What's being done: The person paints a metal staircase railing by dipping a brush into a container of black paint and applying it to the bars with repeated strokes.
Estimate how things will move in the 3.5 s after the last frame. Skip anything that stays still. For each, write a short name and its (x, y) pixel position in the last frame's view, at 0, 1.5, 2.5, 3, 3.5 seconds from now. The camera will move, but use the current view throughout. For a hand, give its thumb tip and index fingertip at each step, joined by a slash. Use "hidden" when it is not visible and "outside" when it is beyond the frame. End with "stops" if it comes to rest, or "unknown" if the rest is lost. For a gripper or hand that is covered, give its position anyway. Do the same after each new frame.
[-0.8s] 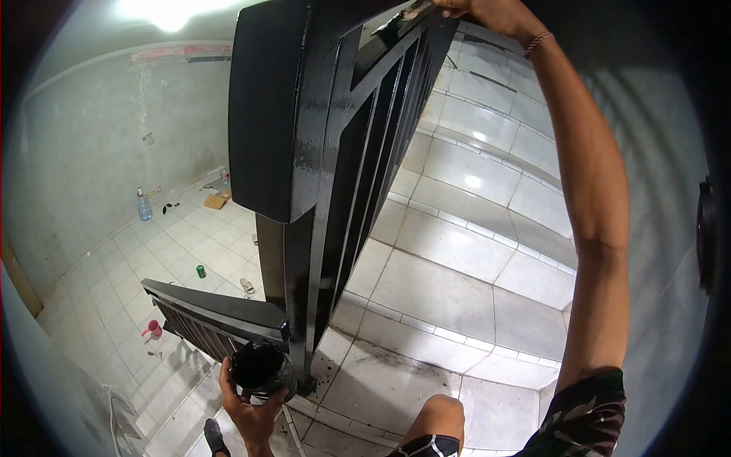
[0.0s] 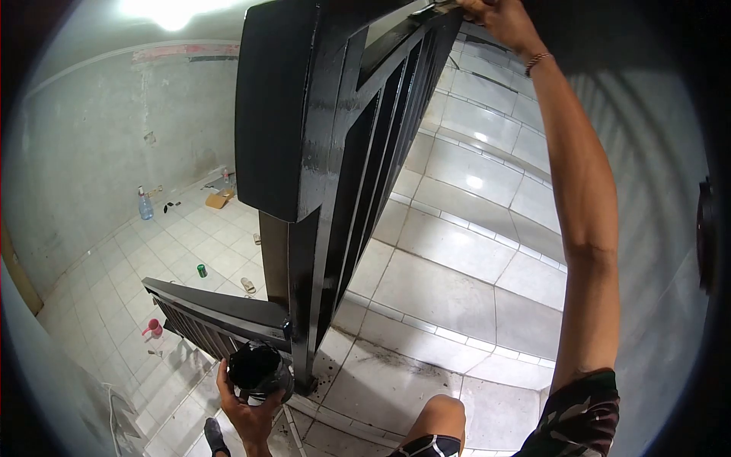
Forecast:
orange-handled paintbrush: (448, 7) (460, 105) (423, 185) (472, 106) (430, 211)
black paint container: (259, 374) (174, 388) (253, 384) stops
left hand: (284, 391)/(226, 360) (189, 404)/(140, 384) (276, 414)/(215, 361) stops
right hand: outside (475, 102)/(462, 108) (422, 200)/(425, 189) (478, 120)/(473, 106) (441, 213)/(439, 200)

